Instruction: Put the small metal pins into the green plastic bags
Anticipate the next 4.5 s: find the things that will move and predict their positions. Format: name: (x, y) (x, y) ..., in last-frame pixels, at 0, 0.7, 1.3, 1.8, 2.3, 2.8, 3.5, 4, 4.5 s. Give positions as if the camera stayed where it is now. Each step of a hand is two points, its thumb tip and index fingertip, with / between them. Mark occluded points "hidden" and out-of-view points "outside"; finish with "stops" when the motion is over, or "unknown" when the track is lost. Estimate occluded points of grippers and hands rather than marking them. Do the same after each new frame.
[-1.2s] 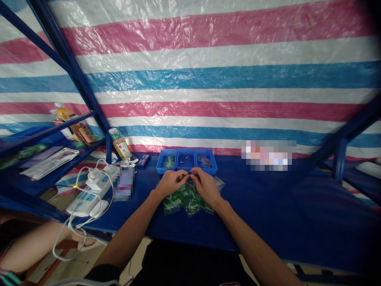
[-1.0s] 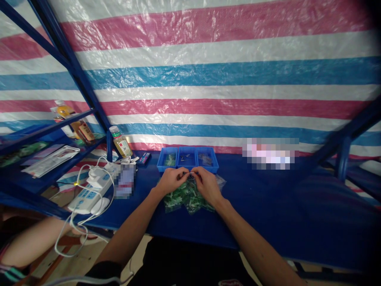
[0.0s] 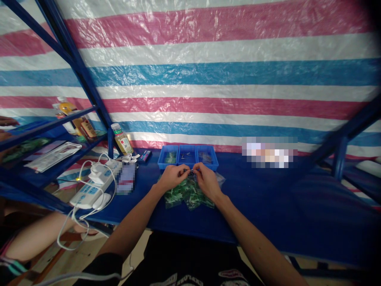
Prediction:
small green plastic bag: hidden hidden hidden hidden hidden hidden (188, 177) (192, 169) (190, 170)
bunch of small metal pins: (186, 172) (187, 171) (186, 169) (176, 164) (177, 165) (179, 167) (180, 167) (181, 171) (181, 172)
left hand: (189, 172)/(189, 173) (190, 172)/(190, 173) (189, 171)/(188, 169) (183, 162)/(182, 161) (183, 164)/(184, 161) (186, 166)/(187, 163) (186, 167)/(188, 165) (189, 170)/(186, 174) (191, 175)/(183, 177)
right hand: (195, 171)/(193, 170) (197, 168)/(197, 174) (197, 170)/(195, 172) (198, 168)/(196, 167) (191, 181)/(187, 179) (190, 181)/(186, 181) (190, 178)/(188, 181) (199, 166)/(196, 167) (196, 170)/(195, 167)

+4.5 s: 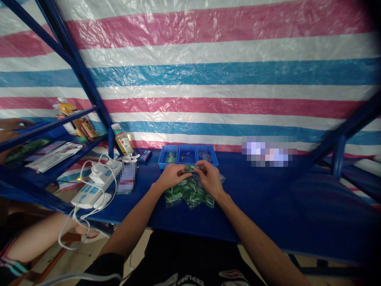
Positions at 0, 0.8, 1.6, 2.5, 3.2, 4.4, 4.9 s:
left hand: (191, 174)/(183, 177) (190, 172)/(190, 172) (190, 172)/(187, 173) (191, 172)/(182, 178) (193, 175)/(185, 181) (191, 172)/(193, 172) (191, 171)/(193, 169)
right hand: (196, 169)/(195, 166) (191, 171)/(193, 172) (189, 173)/(193, 175) (192, 170)/(196, 179) (194, 168)/(200, 182) (197, 163)/(199, 179) (198, 162)/(198, 176)

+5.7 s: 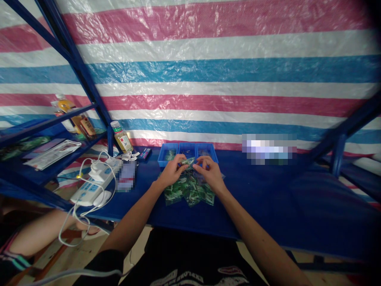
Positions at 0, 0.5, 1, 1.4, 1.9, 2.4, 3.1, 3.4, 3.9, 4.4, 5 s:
small green plastic bag: (188, 163) (169, 149) (170, 154) stops
left hand: (188, 166)/(186, 160) (167, 149)/(166, 143) unknown
right hand: (196, 165)/(204, 172) (207, 171)/(215, 172) (203, 171)/(211, 172) (200, 171)/(208, 172) (195, 175)/(193, 173) (193, 175)/(192, 175) (191, 172)/(190, 173) (192, 170)/(191, 173) (191, 170)/(191, 174) (193, 169)/(188, 169) (192, 171)/(192, 173)

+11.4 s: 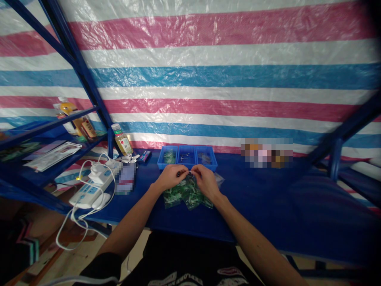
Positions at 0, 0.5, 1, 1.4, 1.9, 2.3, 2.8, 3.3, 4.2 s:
bunch of small metal pins: (183, 172) (183, 172) (177, 166) (175, 163) (176, 165) (179, 167) (182, 174) stops
left hand: (188, 173)/(188, 175) (189, 172)/(189, 174) (183, 165)/(182, 166) (179, 161)/(179, 160) (182, 163)/(183, 163) (186, 167)/(188, 166) (191, 176)/(191, 175) (190, 174)/(188, 176) (190, 174)/(187, 175)

